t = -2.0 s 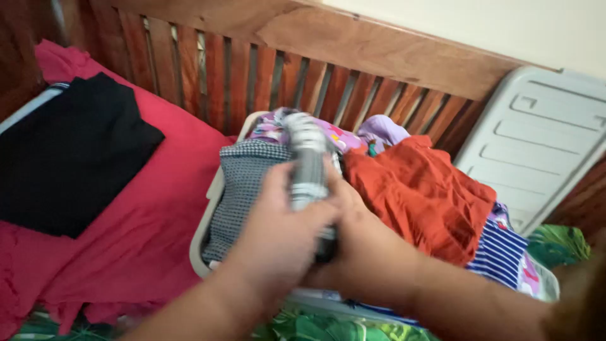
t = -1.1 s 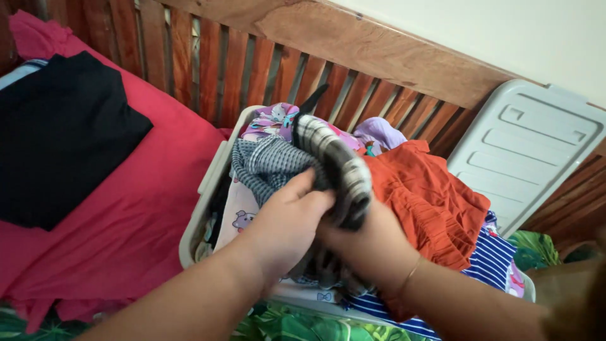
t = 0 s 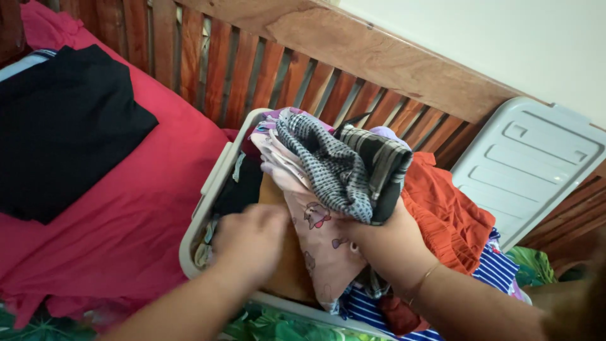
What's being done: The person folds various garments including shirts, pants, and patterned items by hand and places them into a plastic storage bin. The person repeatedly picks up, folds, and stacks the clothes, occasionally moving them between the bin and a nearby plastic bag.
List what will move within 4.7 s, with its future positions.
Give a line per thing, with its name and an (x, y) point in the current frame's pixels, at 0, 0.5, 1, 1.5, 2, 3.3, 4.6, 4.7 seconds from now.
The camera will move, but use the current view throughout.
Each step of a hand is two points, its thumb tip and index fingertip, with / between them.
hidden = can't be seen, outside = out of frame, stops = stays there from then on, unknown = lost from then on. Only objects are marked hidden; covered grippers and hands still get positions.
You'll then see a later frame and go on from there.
black and white plaid garment: (381, 166) (389, 166) (385, 164) (387, 161) (386, 163) (271, 189) (279, 177) (279, 177)
small-checked gingham garment: (327, 166) (336, 165) (331, 161) (336, 158) (332, 160) (321, 153) stops
pale pink cartoon-print garment: (317, 223) (325, 218) (317, 215) (324, 206) (324, 211) (259, 128) (261, 136) (261, 135)
black folded garment: (241, 188) (263, 202) (257, 186) (276, 179) (271, 190) hidden (266, 122) (266, 122)
crumpled purple cartoon-print garment: (276, 117) (276, 117) (276, 117) (276, 117) (276, 117) (264, 101) (339, 87) (342, 85)
left hand: (280, 210)/(279, 212) (315, 232)/(288, 183) (274, 238)/(261, 201) (321, 246)/(291, 198) (322, 255)/(304, 203) (264, 234)/(260, 180) (298, 161)/(274, 155) (297, 160)/(274, 152)
right hand: (335, 227)/(352, 197) (343, 217)/(356, 195) (339, 215)/(356, 191) (343, 213)/(356, 190) (338, 213)/(355, 191) (272, 120)/(277, 117) (334, 107)/(336, 104) (337, 107)/(338, 103)

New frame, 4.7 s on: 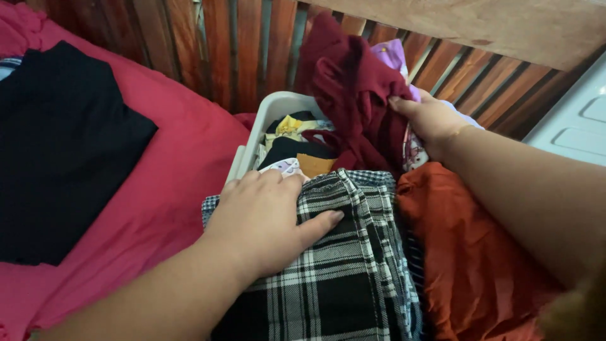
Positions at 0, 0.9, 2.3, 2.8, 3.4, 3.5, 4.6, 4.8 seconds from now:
black and white plaid garment: (317, 265) (325, 271) (285, 326) stops
pale pink cartoon-print garment: (284, 169) hidden (535, 261) (535, 261) (535, 261) (535, 261) hidden hidden
maroon garment: (350, 90) (316, 148) stops
crumpled purple cartoon-print garment: (393, 62) (357, 127) stops
lavender shirt with colorful print: (464, 117) (464, 117) (561, 177) (494, 168) (514, 153) (525, 161) (483, 176) (483, 176)
rust-orange shorts: (471, 260) (471, 260) (560, 339) (568, 330) (538, 323) (549, 333) (418, 335) outside
left hand: (340, 213)/(304, 188) (336, 225)/(300, 168) outside outside outside/(574, 299) outside outside outside
right hand: (388, 99)/(388, 89) (459, 116)/(451, 66) outside/(581, 177) (487, 213)/(494, 152) (548, 167)/(538, 155) (559, 171)/(546, 160) unknown

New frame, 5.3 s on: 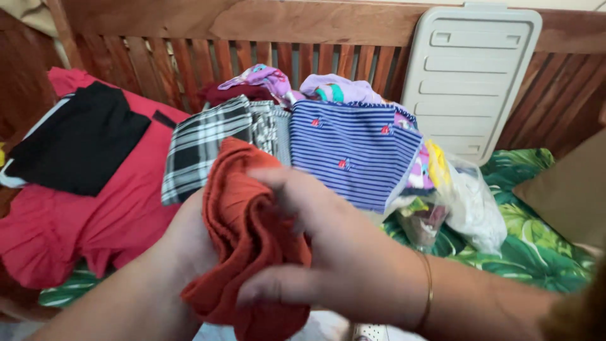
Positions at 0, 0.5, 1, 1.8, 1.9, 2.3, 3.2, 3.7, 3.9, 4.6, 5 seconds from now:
rust-orange shorts: (248, 242) outside outside outside outside outside outside outside outside hidden hidden
left hand: (224, 200)/(246, 203) (237, 293)/(270, 293) outside unknown
right hand: (247, 295)/(244, 180) outside outside outside outside outside outside outside outside unknown

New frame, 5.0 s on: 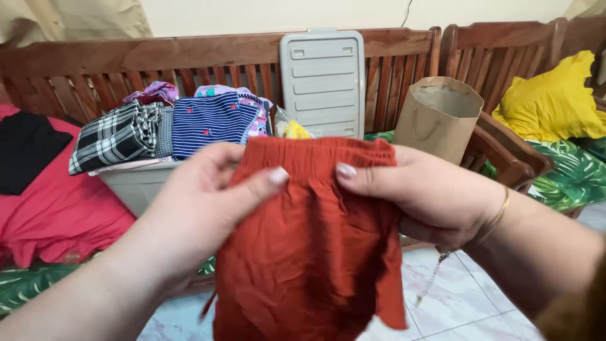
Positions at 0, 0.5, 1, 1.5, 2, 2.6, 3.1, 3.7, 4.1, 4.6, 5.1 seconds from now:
rust-orange shorts: (308, 237) (291, 140) (174, 201) (272, 216) (282, 150) (265, 125) (285, 97) (385, 77) (419, 62) (407, 72) (414, 82)
clear plastic bag with white clothes: (339, 169) (339, 169) (339, 169) (339, 169) (339, 169) (339, 169) (339, 169) (339, 169) (352, 164) (357, 151) (361, 146)
left hand: (279, 174)/(274, 160) (167, 184)/(192, 189) (154, 181)/(229, 175) (180, 139)/(272, 153) (234, 156)/(243, 220) (270, 124)/(282, 128) (270, 102)/(279, 112) (319, 118)/(322, 124) (340, 160)/(331, 163) (356, 162)/(346, 155) (343, 146)/(338, 141)
right hand: (341, 178)/(310, 179) (276, 102)/(267, 97) (226, 125)/(197, 133) (235, 174)/(217, 175) (287, 143)/(263, 140) (304, 119)/(298, 132) (299, 96)/(292, 108) (392, 70)/(388, 77) (422, 57)/(417, 67) (409, 75)/(404, 85) (415, 83)/(410, 91)

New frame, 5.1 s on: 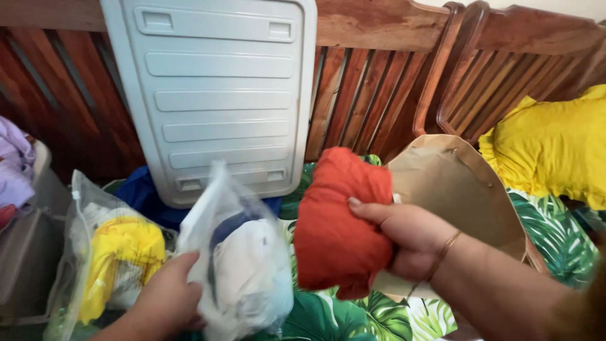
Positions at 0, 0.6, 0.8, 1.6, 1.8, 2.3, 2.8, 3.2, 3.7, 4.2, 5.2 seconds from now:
rust-orange shorts: (341, 223) (237, 249) (241, 263) (231, 267) (213, 263) (172, 282) outside stops
clear plastic bag with white clothes: (241, 260) (233, 324) (220, 295) (246, 274) (223, 269) (181, 287) (60, 266) stops
left hand: (191, 287)/(195, 254) (212, 296)/(231, 261) (209, 297)/(218, 236) (204, 298)/(221, 242) (185, 293)/(177, 231) (125, 305)/(128, 256) outside outside outside outside outside
right hand: (347, 204)/(337, 208) (251, 276)/(251, 240) (254, 284)/(250, 288) (247, 266)/(248, 238) (252, 246)/(242, 223) (226, 265)/(220, 227) outside outside outside outside outside

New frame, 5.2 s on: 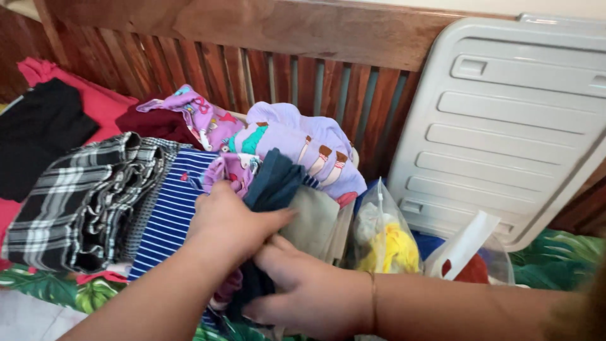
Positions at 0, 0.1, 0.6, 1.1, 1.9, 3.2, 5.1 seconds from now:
navy striped garment: (175, 208) (175, 203) (161, 188) (161, 201) (142, 221) hidden hidden
folded purple cartoon-print garment: (230, 180) (225, 172) (192, 160) (204, 167) (174, 155) (123, 151) hidden
dark teal garment: (265, 208) (257, 218) (232, 213) (240, 223) (220, 173) (164, 161) (163, 175)
gray-khaki garment: (311, 220) (311, 220) (280, 245) (282, 246) (252, 187) (196, 174) (203, 181)
yellow cartoon-print garment: hidden hidden hidden hidden (266, 194) (222, 219) (227, 229)
white garment: hidden hidden hidden hidden (295, 224) (259, 230) (265, 233)
left hand: (294, 214)/(227, 191) (262, 208)/(242, 201) (236, 189)/(222, 185) (266, 220)/(208, 182) (250, 237)/(190, 152) (211, 209)/(128, 167) (216, 218)/(148, 188)
right hand: (251, 314)/(225, 246) (275, 286)/(249, 254) (262, 245)/(267, 188) (302, 233)/(306, 212) (265, 253)/(228, 219) (242, 244)/(236, 216) (259, 236)/(256, 218)

